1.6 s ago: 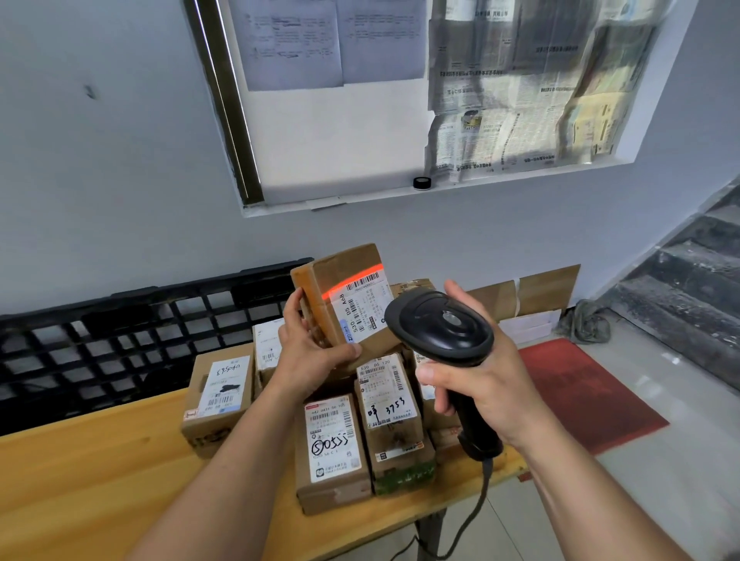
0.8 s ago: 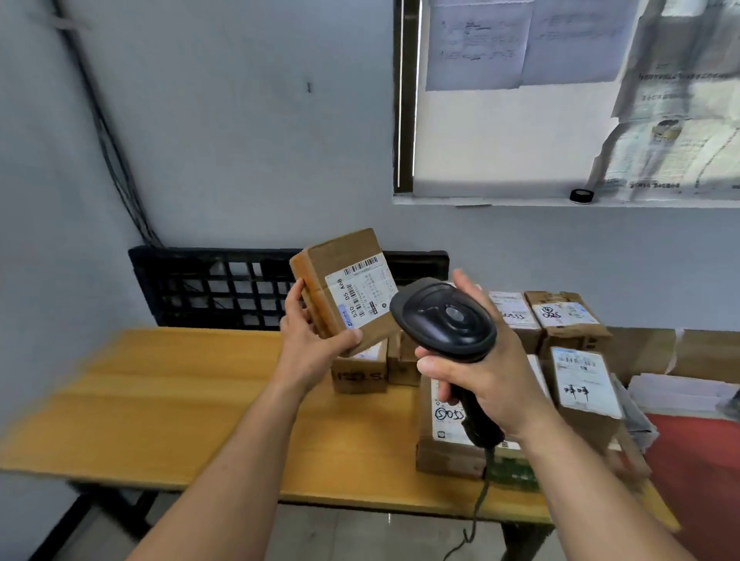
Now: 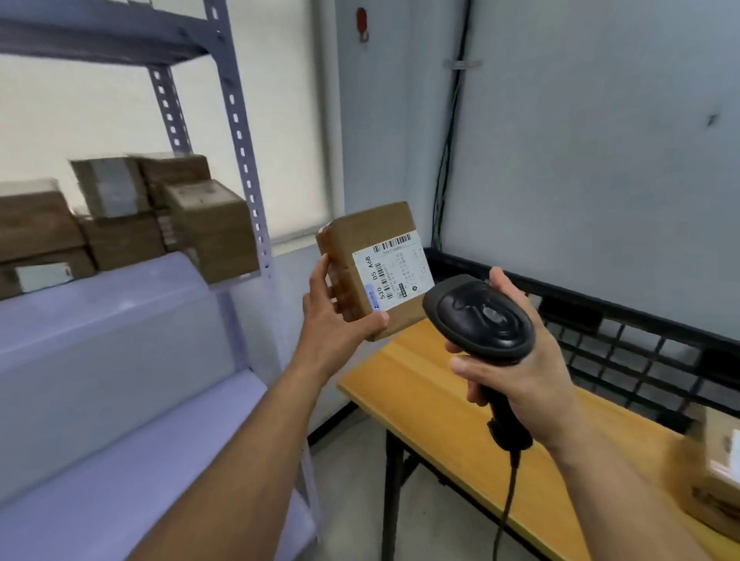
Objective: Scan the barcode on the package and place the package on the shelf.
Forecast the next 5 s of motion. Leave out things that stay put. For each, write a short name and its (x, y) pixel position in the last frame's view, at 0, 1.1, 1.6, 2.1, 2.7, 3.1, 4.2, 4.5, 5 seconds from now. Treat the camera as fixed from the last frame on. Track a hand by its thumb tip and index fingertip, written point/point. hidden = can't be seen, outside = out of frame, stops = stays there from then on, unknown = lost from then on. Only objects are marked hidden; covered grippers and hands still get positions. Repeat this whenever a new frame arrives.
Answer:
black handheld barcode scanner: (487, 344) (269, 299) (297, 303) (453, 383) outside outside outside outside outside
cardboard box with orange tape: (376, 272) (126, 251) (144, 259) stops
left hand: (388, 319)/(331, 254) (134, 247)/(90, 234) (168, 269)/(82, 239) (367, 379)/(316, 340) outside/(667, 430) outside outside outside outside
right hand: (453, 373)/(494, 268) (252, 326)/(261, 245) (277, 332)/(290, 251) (430, 424)/(458, 316) outside outside outside outside outside

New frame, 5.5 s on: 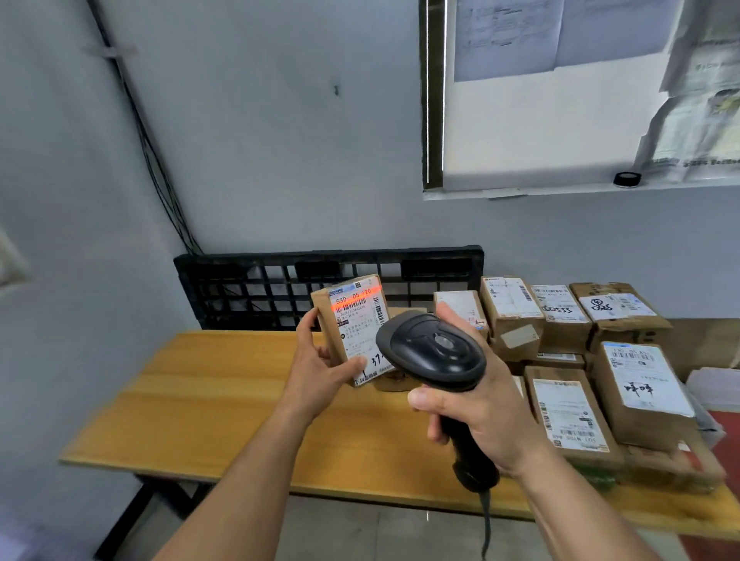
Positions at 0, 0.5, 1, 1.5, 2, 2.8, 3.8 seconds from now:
black handheld barcode scanner: (442, 375) (193, 415) outside outside outside outside (264, 447)
small cardboard box marked 3753: (356, 329) (162, 351) outside outside outside outside hidden
left hand: (359, 366)/(316, 310) (173, 388)/(121, 329) outside outside outside outside (244, 437)/(206, 399)
right hand: (401, 404)/(429, 303) (145, 456)/(203, 326) outside outside outside outside (242, 500)/(264, 363)

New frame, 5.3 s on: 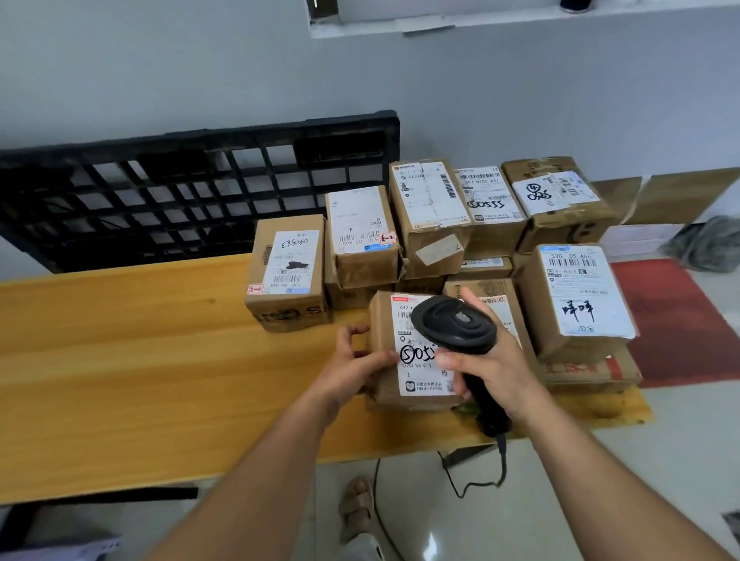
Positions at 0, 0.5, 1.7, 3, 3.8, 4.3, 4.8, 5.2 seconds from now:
black handheld barcode scanner: (461, 345) (425, 372) outside hidden hidden hidden hidden hidden
cardboard box marked 0555: (414, 350) (319, 351) outside hidden hidden hidden hidden hidden
left hand: (396, 357)/(369, 331) (320, 363)/(259, 289) outside unknown
right hand: (433, 367)/(458, 289) (381, 411)/(417, 278) unknown

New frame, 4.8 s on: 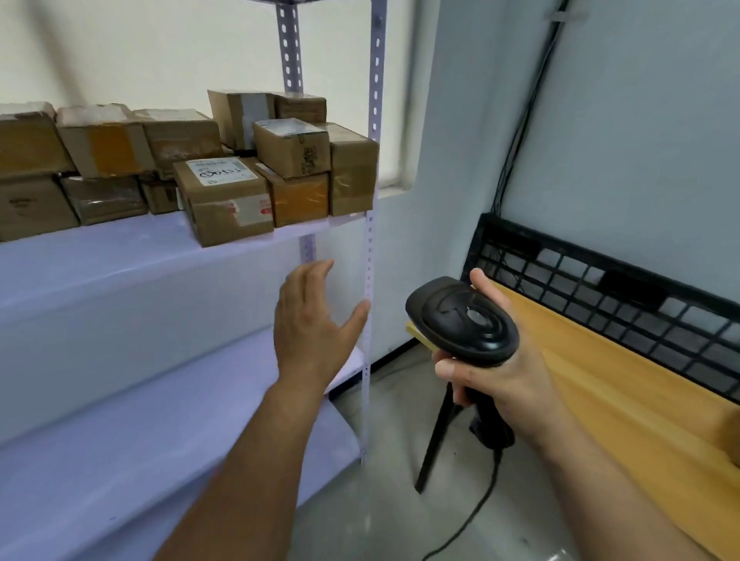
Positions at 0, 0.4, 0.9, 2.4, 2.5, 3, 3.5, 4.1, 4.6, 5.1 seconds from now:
black handheld barcode scanner: (468, 344) outside outside outside hidden hidden hidden outside outside outside
cardboard box with handwritten Chinese characters: hidden hidden hidden outside outside hidden outside outside outside (691, 427)
left hand: (364, 304)/(328, 268) (589, 447)/(542, 384) outside outside outside outside outside outside outside/(723, 380) (609, 441)/(524, 343)
right hand: (432, 376)/(472, 273) outside outside outside unknown

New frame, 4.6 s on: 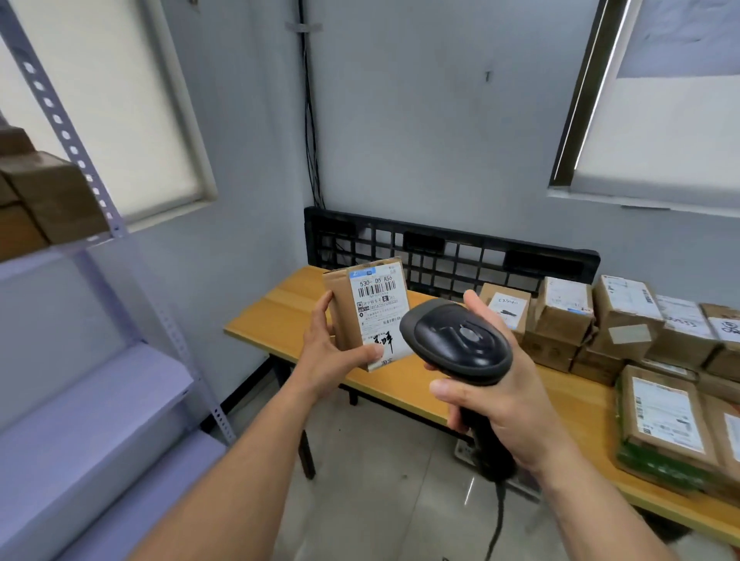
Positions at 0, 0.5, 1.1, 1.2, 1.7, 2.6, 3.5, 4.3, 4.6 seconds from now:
black handheld barcode scanner: (465, 365) (315, 353) outside outside outside outside (347, 367) (631, 393) (714, 419)
cardboard box with handwritten Chinese characters: (370, 313) (202, 325) outside outside outside outside stops
left hand: (384, 353)/(336, 290) (222, 360)/(156, 308) outside outside outside outside (314, 352)/(274, 308) (565, 369)/(539, 329) (614, 376)/(589, 341)
right hand: (427, 399)/(461, 291) (273, 396)/(297, 270) outside outside outside outside (317, 407)/(354, 296) (595, 405)/(655, 341) (670, 425)/(731, 370)

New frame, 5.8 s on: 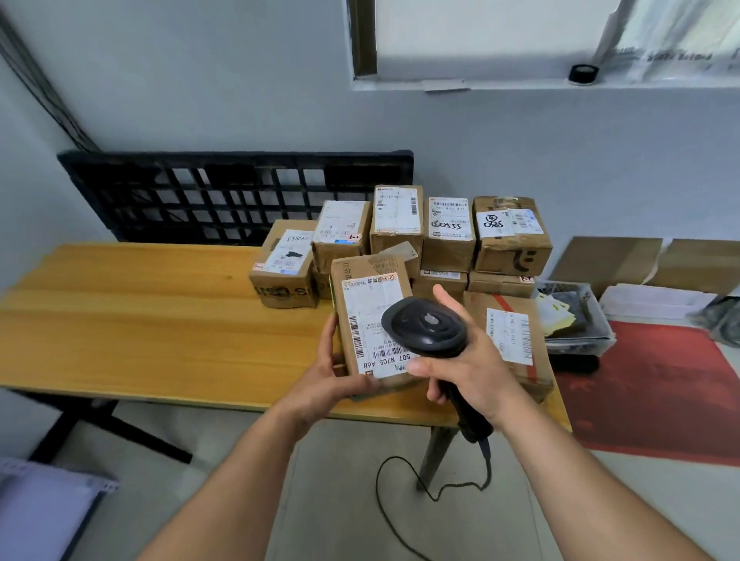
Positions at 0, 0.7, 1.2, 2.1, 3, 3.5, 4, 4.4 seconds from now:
black handheld barcode scanner: (436, 347) (295, 368) (326, 365) outside hidden hidden hidden hidden
cardboard box with green tape: (375, 323) (133, 237) (146, 226) outside hidden hidden hidden hidden
left hand: (381, 389)/(339, 311) (202, 329)/(71, 229) (213, 314)/(71, 223) outside unknown
right hand: (405, 372)/(432, 285) (236, 435)/(279, 249) (276, 437)/(301, 254) outside unknown

